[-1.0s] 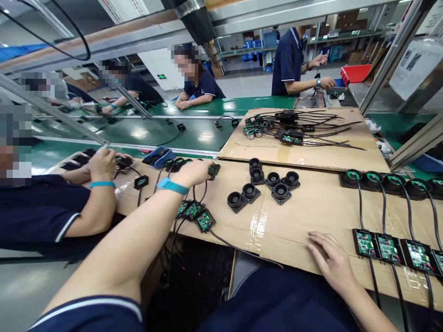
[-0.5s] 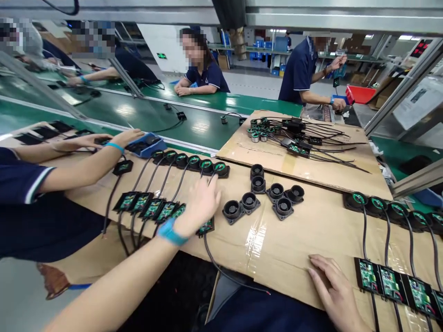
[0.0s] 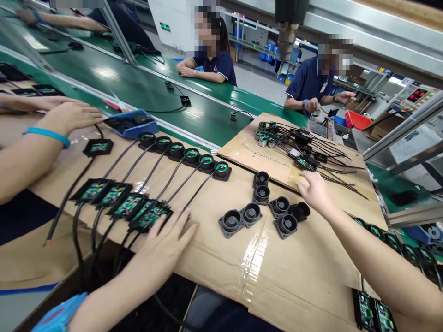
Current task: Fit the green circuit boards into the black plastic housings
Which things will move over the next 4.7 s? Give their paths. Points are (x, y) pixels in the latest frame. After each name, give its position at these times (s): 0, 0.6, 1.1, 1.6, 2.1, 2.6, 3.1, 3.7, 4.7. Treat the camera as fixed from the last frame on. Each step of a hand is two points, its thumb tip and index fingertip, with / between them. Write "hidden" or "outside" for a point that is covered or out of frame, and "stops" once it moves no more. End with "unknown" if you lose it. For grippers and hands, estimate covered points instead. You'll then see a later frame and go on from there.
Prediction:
round green circuit board with cabled module: hidden (263, 139) (274, 183) (298, 277) (297, 277) (297, 276) (293, 280) (279, 268) (302, 271)
black plastic housing: (231, 222) (231, 222) (231, 222) (241, 249) (271, 265) (273, 262) (276, 265) (276, 268) (294, 267)
left hand: (182, 240)/(202, 223) (229, 236)/(221, 206) (232, 239)/(223, 209) (251, 254)/(246, 236) (279, 273)/(273, 241) (281, 276)/(279, 248) (281, 279)/(284, 256) (281, 279)/(284, 257) (272, 301)/(267, 237)
right hand: (296, 182)/(297, 176) (262, 146)/(264, 136) unknown

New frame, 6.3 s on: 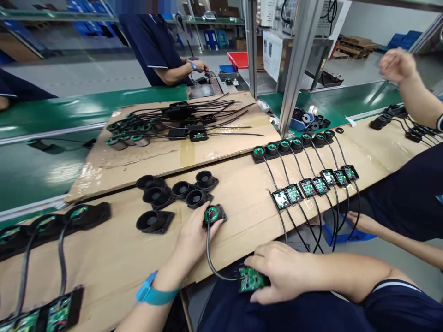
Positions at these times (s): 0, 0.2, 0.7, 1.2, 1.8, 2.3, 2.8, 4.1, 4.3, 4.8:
round green circuit board with cabled module: (212, 215) (237, 190) (257, 160) (266, 161) (251, 154) (254, 152) (259, 154) (260, 155) stops
black plastic housing: (214, 217) (236, 194) (250, 164) (249, 160) (248, 157) (251, 156) stops
black housing with fitted green board and cabled module: (259, 154) (259, 154) (259, 154) (259, 154) (262, 153) (267, 152) (272, 151) stops
black housing with fitted green board and cabled module: (271, 150) (271, 150) (271, 150) (271, 150) (271, 150) (271, 150) (271, 150) (280, 147) stops
left hand: (221, 220)/(212, 202) (240, 197)/(236, 182) (254, 167)/(250, 157) unknown
right hand: (254, 301)/(247, 264) (256, 300)/(249, 249) (274, 268)/(266, 246) (293, 269)/(295, 262) (269, 218)/(270, 200) (284, 210)/(282, 195) (314, 209)/(314, 201) (319, 193)/(314, 191) (313, 204)/(310, 194) (307, 210)/(297, 200)

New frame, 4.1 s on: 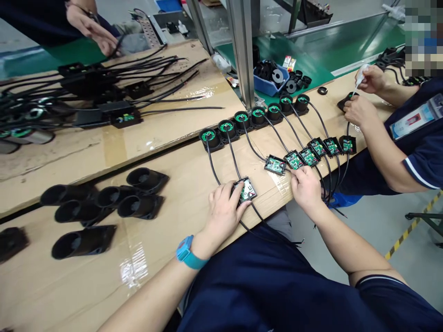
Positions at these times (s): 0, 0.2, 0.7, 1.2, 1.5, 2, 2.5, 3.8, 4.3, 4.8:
left hand: (248, 201)/(244, 183) (250, 202)/(245, 183) (265, 195)/(256, 175) (274, 188)/(265, 171) (243, 175)/(234, 158) (219, 143)/(209, 131) (148, 187)/(121, 172) (141, 199)/(135, 198) (141, 198)/(118, 181) (148, 197)/(125, 183)
right hand: (294, 175)/(290, 173) (285, 190)/(283, 179) (279, 198)/(268, 187) (283, 190)/(281, 172) (262, 206)/(261, 187) (264, 194)/(266, 184) unknown

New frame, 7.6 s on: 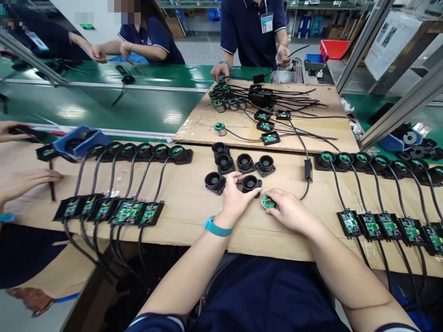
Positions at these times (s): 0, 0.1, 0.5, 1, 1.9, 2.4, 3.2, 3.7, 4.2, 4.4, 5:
round green circuit board with cabled module: (268, 201) (269, 200) (272, 198) (272, 197) (270, 198) (270, 199) (284, 181) (278, 181) (263, 190) stops
black plastic housing: (251, 185) (251, 186) (254, 186) (253, 186) (255, 186) (256, 186) (257, 186) (258, 188) (260, 191) stops
left hand: (259, 188)/(241, 173) (260, 191)/(243, 172) (259, 193)/(254, 175) stops
right hand: (268, 210)/(261, 196) (269, 209)/(262, 196) (271, 205)/(267, 195) (270, 205)/(267, 195) (267, 205)/(269, 195) (267, 205)/(270, 200) (276, 186)/(281, 175) (273, 189)/(278, 174) (263, 196)/(263, 182) (264, 196)/(263, 183) (264, 198)/(263, 186)

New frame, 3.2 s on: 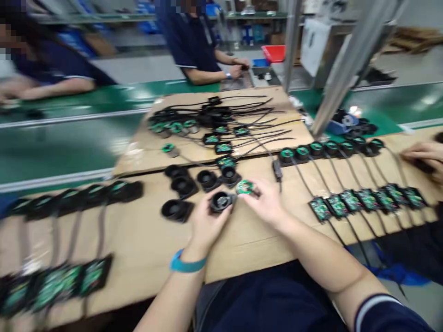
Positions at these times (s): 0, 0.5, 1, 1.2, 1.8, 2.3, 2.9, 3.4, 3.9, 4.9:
round green circuit board with cabled module: (245, 188) (236, 191) (226, 204) (227, 204) (227, 204) (229, 202) (229, 200) (231, 203) (236, 198) (243, 203)
black plastic housing: (221, 201) (222, 203) (223, 206) (225, 206) (226, 206) (228, 204) (230, 203) (233, 207) (235, 202) (244, 205)
left hand: (229, 206)/(219, 191) (230, 207)/(221, 192) (231, 210)/(226, 194) (232, 211)/(228, 194) (234, 210)/(227, 194) (236, 213)/(229, 191) (240, 215)/(223, 191) (239, 209)/(229, 198) (241, 207)/(232, 195) (245, 212)/(243, 201)
right hand: (238, 196)/(240, 183) (233, 201)/(235, 184) (226, 211)/(222, 196) (228, 210)/(223, 197) (229, 212)/(225, 200) (234, 211)/(227, 198) (255, 240)/(258, 228) (260, 252)/(263, 245) (258, 257)/(257, 238) (269, 252)/(265, 242)

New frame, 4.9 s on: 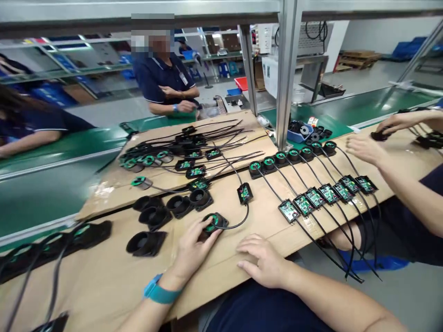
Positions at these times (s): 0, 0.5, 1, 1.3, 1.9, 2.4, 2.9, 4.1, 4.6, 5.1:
round green circuit board with cabled module: (213, 221) (208, 227) (204, 227) (203, 220) (208, 229) (204, 224) (206, 216) hidden hidden hidden
black plastic housing: (215, 223) (208, 230) (203, 229) (200, 222) (208, 232) (206, 227) (211, 220) hidden hidden hidden
black plastic housing: (201, 199) (201, 199) (201, 199) (201, 199) (201, 199) (201, 199) (201, 199) (201, 199) (210, 205) hidden
left hand: (216, 230)/(212, 219) (218, 239)/(204, 209) (191, 238)/(195, 216) (182, 225)/(187, 214) (212, 243)/(205, 219) (209, 235)/(203, 216) (210, 227)/(205, 212) (198, 210)/(198, 206) (210, 214)/(206, 208) (196, 213)/(190, 195)
right hand: (238, 266)/(234, 255) (208, 248)/(207, 223) (197, 240)/(206, 228) (192, 242)/(200, 221) (222, 200)/(229, 190) (240, 213)/(242, 201) (269, 269)/(267, 247) (269, 213)/(270, 210) (172, 188)/(174, 182) (125, 189)/(121, 183)

